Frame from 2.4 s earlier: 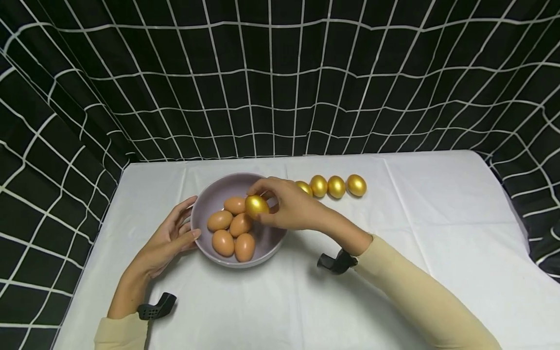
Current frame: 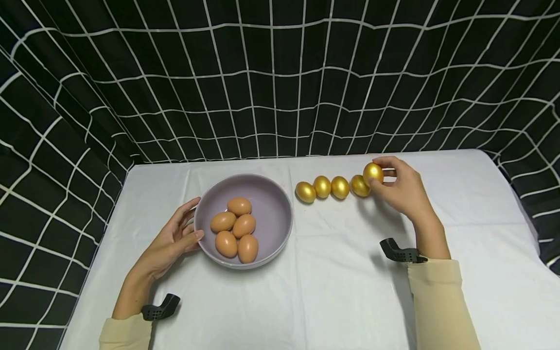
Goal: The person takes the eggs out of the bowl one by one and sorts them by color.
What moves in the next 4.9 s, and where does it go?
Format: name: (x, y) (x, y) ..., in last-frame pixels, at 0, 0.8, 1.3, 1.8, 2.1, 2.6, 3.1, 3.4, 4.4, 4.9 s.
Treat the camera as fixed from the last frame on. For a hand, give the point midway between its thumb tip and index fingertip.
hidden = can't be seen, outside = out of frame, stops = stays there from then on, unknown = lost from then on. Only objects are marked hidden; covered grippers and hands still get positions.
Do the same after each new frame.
right hand: (375, 171) (377, 182) (376, 177) (346, 183) (327, 185) (287, 190) (256, 203) (251, 207) (246, 207) (245, 204)

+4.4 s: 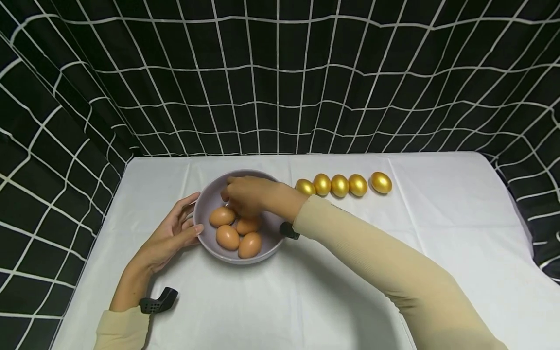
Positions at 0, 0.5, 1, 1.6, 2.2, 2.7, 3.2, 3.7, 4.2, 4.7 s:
brown egg: (239, 204) (239, 205) (243, 200) (262, 188) (298, 191) (310, 208) (311, 223) (310, 230) (308, 229) (304, 232)
right hand: (246, 203) (245, 200) (256, 201) (272, 188) (308, 188) (318, 203) (317, 216) (315, 224) (313, 222) (309, 213)

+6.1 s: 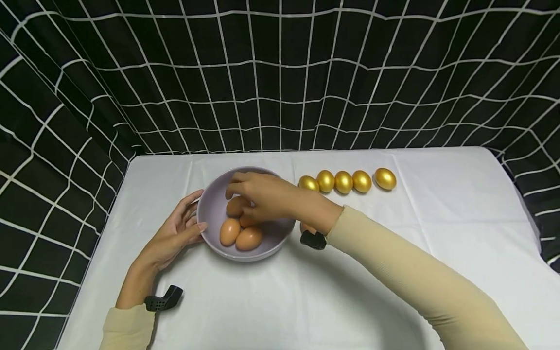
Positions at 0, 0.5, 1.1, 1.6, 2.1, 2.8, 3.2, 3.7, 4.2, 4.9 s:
brown egg: (238, 206) (235, 207) (234, 205) (233, 199) (242, 194) (270, 188) (299, 192) (329, 202) (333, 216) (333, 222)
right hand: (252, 202) (245, 210) (250, 208) (245, 201) (252, 195) (281, 187) (310, 189) (337, 197) (339, 210) (337, 216)

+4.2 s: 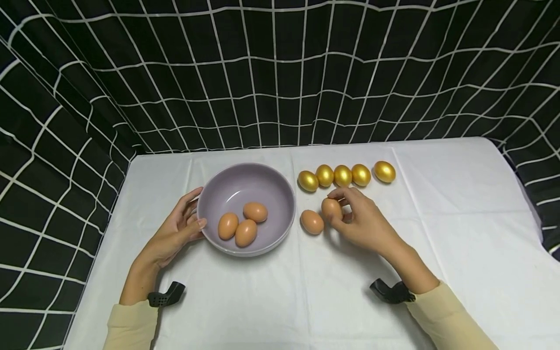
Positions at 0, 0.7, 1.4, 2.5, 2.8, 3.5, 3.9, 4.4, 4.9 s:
brown egg: (255, 212) (255, 212) (255, 212) (255, 212) (253, 212) (257, 211) (258, 209) (258, 203) (265, 198)
right hand: (338, 205) (336, 211) (316, 189) (258, 205) (263, 212) (268, 211) (269, 209) (268, 204) (276, 198)

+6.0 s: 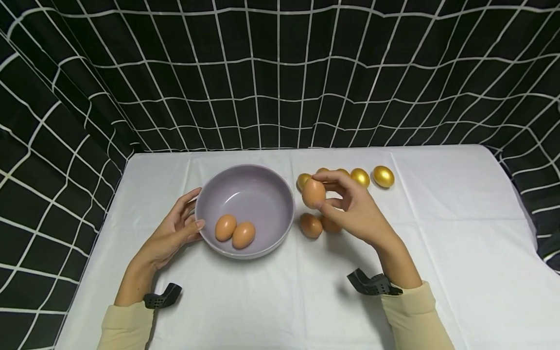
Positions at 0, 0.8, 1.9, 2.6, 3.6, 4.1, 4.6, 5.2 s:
brown egg: (313, 193) (344, 197) (353, 213) (351, 217) (347, 213) stops
right hand: (324, 191) (349, 192) (355, 205) (352, 210) (334, 195) (307, 193) (273, 212) (250, 227)

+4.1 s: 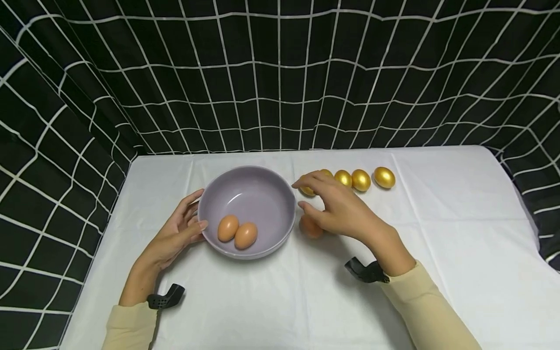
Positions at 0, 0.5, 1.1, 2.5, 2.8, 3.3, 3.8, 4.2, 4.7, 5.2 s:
brown egg: (246, 236) (246, 236) (246, 236) (248, 237) (248, 237) (251, 237) (250, 232) (251, 227) (258, 214) (291, 199)
right hand: (308, 194) (274, 213) (252, 228) (259, 235) (261, 236) (259, 234) (260, 228) (260, 226) (270, 212) (303, 196)

